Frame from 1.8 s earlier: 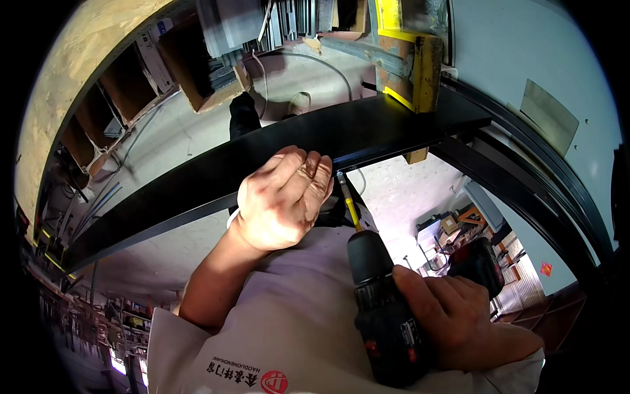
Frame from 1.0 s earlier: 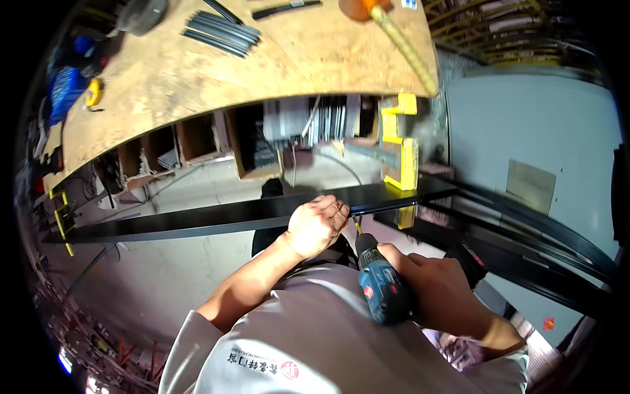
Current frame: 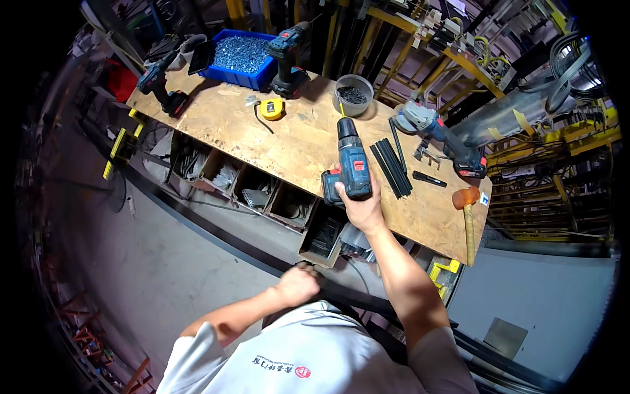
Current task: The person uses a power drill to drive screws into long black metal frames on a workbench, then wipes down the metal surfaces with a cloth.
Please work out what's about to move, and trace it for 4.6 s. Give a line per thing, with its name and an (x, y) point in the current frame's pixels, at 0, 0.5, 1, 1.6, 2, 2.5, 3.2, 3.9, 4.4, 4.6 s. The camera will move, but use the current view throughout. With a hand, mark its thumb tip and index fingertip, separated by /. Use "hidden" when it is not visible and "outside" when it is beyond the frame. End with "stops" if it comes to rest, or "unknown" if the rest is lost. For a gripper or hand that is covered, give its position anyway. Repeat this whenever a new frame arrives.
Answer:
long black metal profile: (258, 258) (276, 268) (268, 267) (258, 255) (250, 243) (227, 247) (195, 221) (192, 225) (208, 235) (214, 238)
short black strip: (397, 143) (397, 143) (408, 145) (311, 226) (227, 291) (207, 244) (214, 236) (201, 231) (213, 238) (219, 241)
left hand: (309, 292)/(307, 286) (269, 276)/(264, 265) (266, 278)/(262, 264) (196, 228)/(197, 225) (146, 191)/(145, 185) (208, 232)/(206, 222) (204, 234)/(205, 224) (186, 234)/(191, 218) (195, 233)/(197, 223) (194, 232)/(196, 223)
right hand: (336, 184)/(353, 157) (383, 168)/(387, 155) (408, 152)/(410, 148) (339, 298)/(339, 292) (223, 302)/(221, 300) (218, 261)/(221, 251) (231, 251)/(229, 241) (223, 249)/(221, 239) (237, 258)/(239, 244) (246, 263)/(249, 252)

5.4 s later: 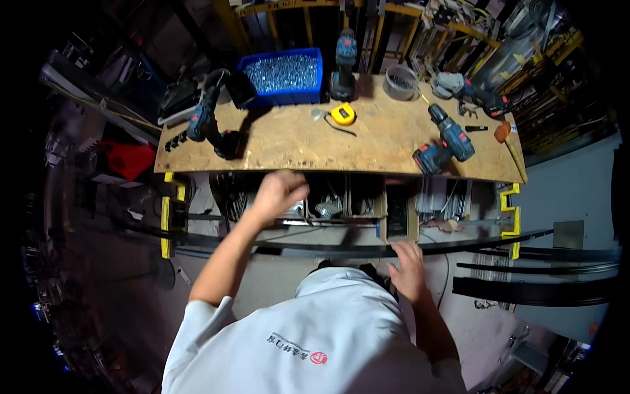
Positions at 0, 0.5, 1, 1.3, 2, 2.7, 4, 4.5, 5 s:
blue cordless drill with yellow bit: (449, 138) (449, 138) (449, 138) (449, 138) (449, 138) (447, 204) (420, 322) stops
long black metal profile: (330, 251) (330, 251) (330, 251) (330, 251) (330, 251) (330, 251) (330, 251) (354, 251) (343, 253)
small silver screw: hidden hidden hidden hidden hidden hidden (392, 241) (405, 259) (399, 260)
left hand: (305, 193)/(302, 182) (271, 81)/(272, 78) (278, 76)/(277, 80) (277, 77)/(277, 81) (294, 131)/(293, 138) (350, 203)/(354, 211) (366, 251)/(367, 245) (371, 260)/(374, 250) (374, 260)/(376, 251)
right hand: (390, 265)/(395, 247) (415, 305)/(425, 300) (414, 306)/(424, 302) (416, 306)/(426, 303) (444, 189)/(462, 171) (443, 214)/(459, 183) (403, 325)/(430, 299) (411, 332)/(436, 309) (409, 329)/(434, 306)

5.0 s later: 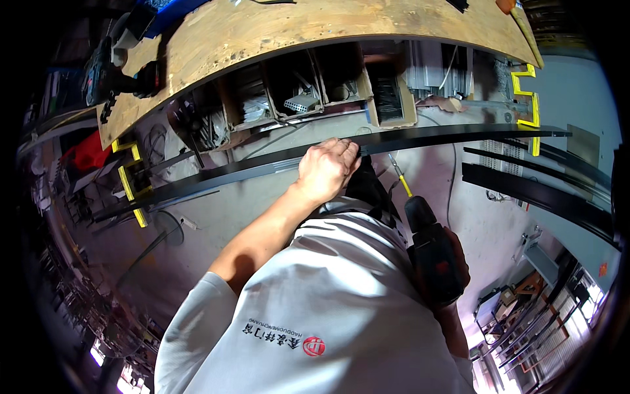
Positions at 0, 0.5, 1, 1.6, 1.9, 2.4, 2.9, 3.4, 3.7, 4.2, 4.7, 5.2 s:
blue cordless drill with yellow bit: (433, 256) (429, 255) (425, 249) (414, 232) (409, 225) (404, 219) (385, 221) (381, 223) (381, 223) (381, 222) (378, 208) (413, 209)
long black metal profile: (315, 156) (312, 157) (317, 152) (320, 150) (321, 149) (321, 148) (324, 145) (338, 140) (339, 140) (339, 141) (336, 141) (326, 152)
small silver screw: (391, 158) (383, 157) (379, 157) (364, 151) (364, 148) (362, 144) hidden hidden hidden hidden hidden hidden
right hand: (416, 258)/(446, 226) (413, 259)/(442, 224) (411, 258)/(437, 220) (401, 249)/(425, 203) (398, 248)/(421, 196) (393, 246)/(413, 183) (387, 247)/(399, 186) (390, 245)/(393, 193) (391, 246)/(391, 192) (397, 249)/(390, 191) (399, 236)/(387, 181) (421, 237)/(419, 163)

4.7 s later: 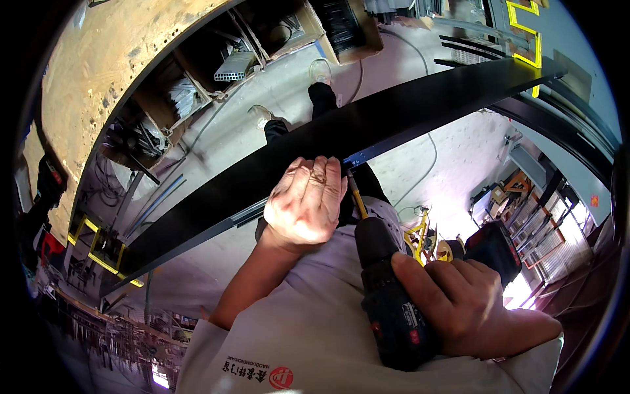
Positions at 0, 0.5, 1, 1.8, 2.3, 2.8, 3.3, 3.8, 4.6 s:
blue cordless drill with yellow bit: (396, 305) (438, 322) hidden hidden hidden hidden hidden hidden outside
long black metal profile: (303, 151) (290, 142) (287, 120) (299, 119) (260, 143) (270, 128) stops
left hand: (336, 176)/(336, 158) (338, 168)/(335, 156) (270, 189)/(256, 188) (240, 209)/(229, 207) (240, 210)/(226, 203) (215, 201)/(200, 185) unknown
right hand: (416, 307)/(401, 257) (441, 316)/(454, 272) unknown

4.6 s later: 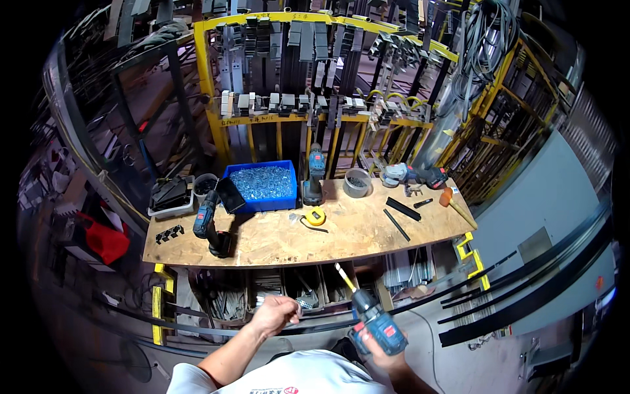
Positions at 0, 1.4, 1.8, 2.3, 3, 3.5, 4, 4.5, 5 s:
blue cordless drill with yellow bit: (378, 325) (375, 360) (374, 361) (375, 361) (384, 361) (382, 360) (368, 356) (358, 352) (339, 344)
small silver screw: hidden (327, 309) (332, 308) (335, 310) (346, 317) (353, 321) (338, 322) (326, 323) (316, 325)
left hand: (296, 305)/(297, 311) (320, 300)/(326, 304) (327, 299)/(335, 305) (330, 299)/(337, 306) (328, 315)/(333, 319) (312, 339)/(310, 326) (314, 337)/(311, 327) stops
right hand: (365, 336)/(366, 328) (366, 370)/(374, 348) (367, 369)/(375, 346) (367, 371)/(377, 344) (370, 376)/(387, 349) (374, 379)/(391, 352) (362, 379)/(377, 349) (357, 377)/(367, 346) (348, 364)/(352, 339)

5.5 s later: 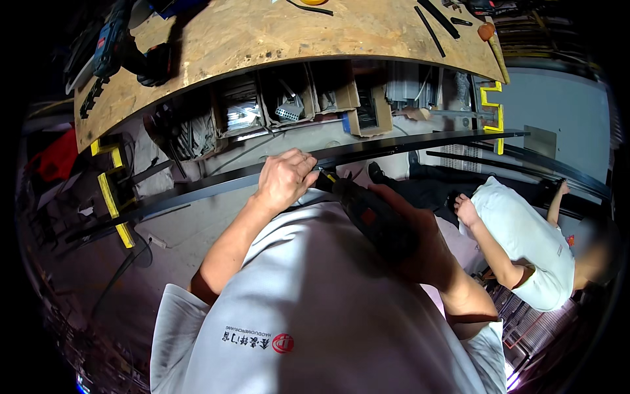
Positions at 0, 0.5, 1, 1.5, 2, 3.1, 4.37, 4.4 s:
blue cordless drill with yellow bit: (374, 219) (369, 217) (355, 238) (352, 251) (350, 251) (353, 208) outside outside
long black metal profile: (293, 164) (293, 162) (297, 159) (301, 158) (301, 157) (339, 152) (351, 156) (354, 155)
left hand: (314, 176)/(314, 161) (313, 178)/(314, 162) (315, 182)/(316, 166) (314, 184)/(317, 167) (313, 184)/(317, 166) (311, 176)/(309, 171) (332, 174)/(319, 163) (335, 173)/(322, 162)
right hand: (370, 239)/(374, 186) (368, 249)/(367, 186) (367, 252)/(359, 194) (368, 247)/(355, 198) (367, 246)/(351, 199) (362, 232)/(346, 174) (379, 10)/outside (380, 9)/outside

